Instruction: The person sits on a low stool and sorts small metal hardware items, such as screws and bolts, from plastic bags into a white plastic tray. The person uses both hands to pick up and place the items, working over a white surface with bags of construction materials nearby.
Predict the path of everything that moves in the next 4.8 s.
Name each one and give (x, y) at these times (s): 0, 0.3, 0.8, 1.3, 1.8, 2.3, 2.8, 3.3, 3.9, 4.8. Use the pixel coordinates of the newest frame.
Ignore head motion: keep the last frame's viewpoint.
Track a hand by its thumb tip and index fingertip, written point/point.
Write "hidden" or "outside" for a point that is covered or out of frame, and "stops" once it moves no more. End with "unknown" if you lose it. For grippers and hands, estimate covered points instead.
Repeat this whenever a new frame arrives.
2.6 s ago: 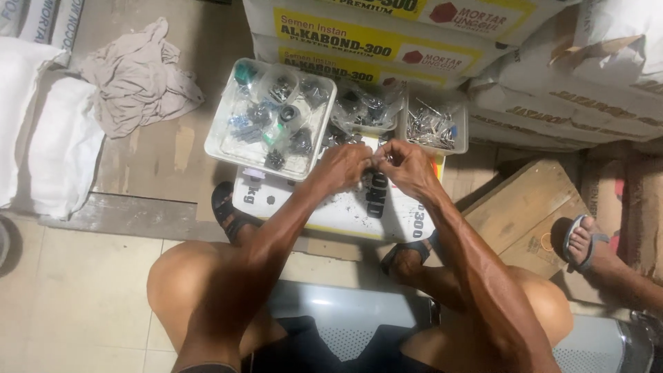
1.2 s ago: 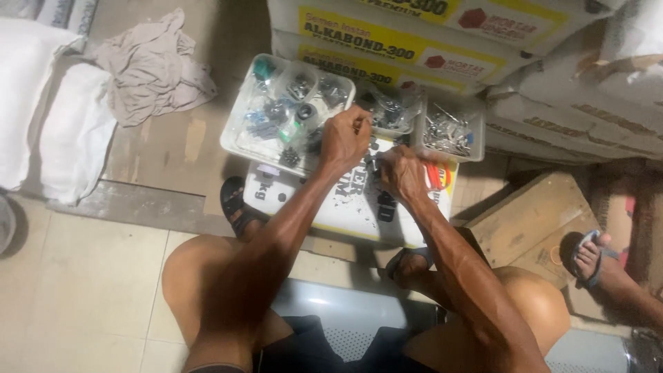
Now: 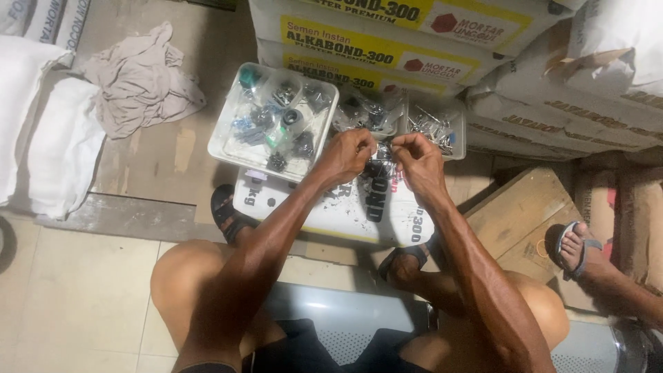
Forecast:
small metal screw: (381, 146) (378, 148) (366, 160) (370, 147) (366, 159) (347, 115) (341, 120) (359, 138) (378, 150) (369, 164)
left hand: (368, 151)/(371, 156) (366, 155)/(366, 158) (358, 164)/(357, 167) (365, 151)/(368, 146) (354, 153)/(355, 161) (349, 119)/(355, 116) (345, 119)/(351, 118) (352, 145)/(359, 133) (365, 155)/(367, 162) (358, 174)/(356, 179)
right hand: (396, 152)/(394, 143) (390, 156)/(389, 147) (377, 168)/(373, 159) (381, 157)/(380, 151) (377, 172)/(377, 163) (382, 178)/(381, 175) (319, 175)/(324, 168) (369, 145)/(367, 138) (390, 154)/(391, 145) (374, 173)/(374, 167)

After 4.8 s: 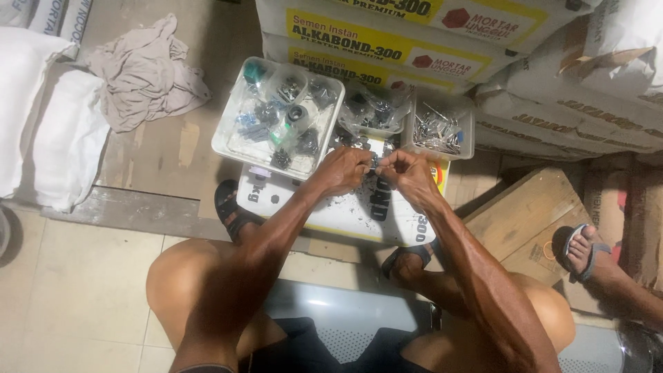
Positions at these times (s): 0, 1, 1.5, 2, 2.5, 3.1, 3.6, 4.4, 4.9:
small metal screw: (375, 162) (389, 155) (401, 161) (399, 161) (409, 151) (386, 143) (379, 143) (364, 152) (358, 142)
left hand: (363, 171)/(362, 176) (383, 148)/(387, 148) (370, 153)/(370, 154) (359, 162)/(359, 166) (376, 144)/(376, 141) (374, 140)/(370, 135) (367, 142)/(368, 137) (361, 151)/(361, 146) (355, 139)/(356, 138)
right hand: (380, 171)/(380, 165) (393, 164)/(395, 159) (401, 168)/(400, 165) (400, 168)/(395, 163) (415, 165)/(412, 145) (396, 158)/(391, 145) (391, 153)/(386, 143) (364, 162)/(365, 159) (367, 171)/(364, 165)

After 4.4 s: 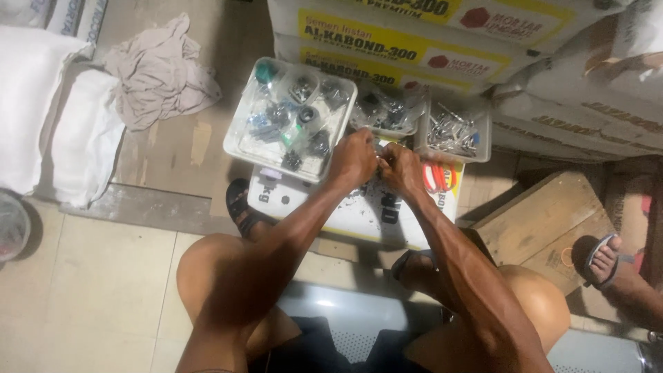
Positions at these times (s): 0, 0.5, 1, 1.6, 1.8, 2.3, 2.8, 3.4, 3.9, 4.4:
left hand: (374, 152)/(374, 147) (369, 141)/(369, 139) (374, 151)/(374, 151) (383, 146)/(386, 149) (374, 142)/(378, 143) (369, 145)/(373, 145) (372, 141)/(375, 140) (372, 139)/(378, 140) (383, 155)/(385, 157) (364, 146)/(369, 143)
right hand: (376, 163)/(378, 160) (379, 172)/(377, 166) (371, 172)/(372, 163) (392, 157)/(392, 148) (395, 175)/(396, 170) (394, 188)/(392, 179) (396, 165)/(390, 157) (395, 158)/(390, 150) (384, 150)/(382, 140) (392, 158)/(388, 151)

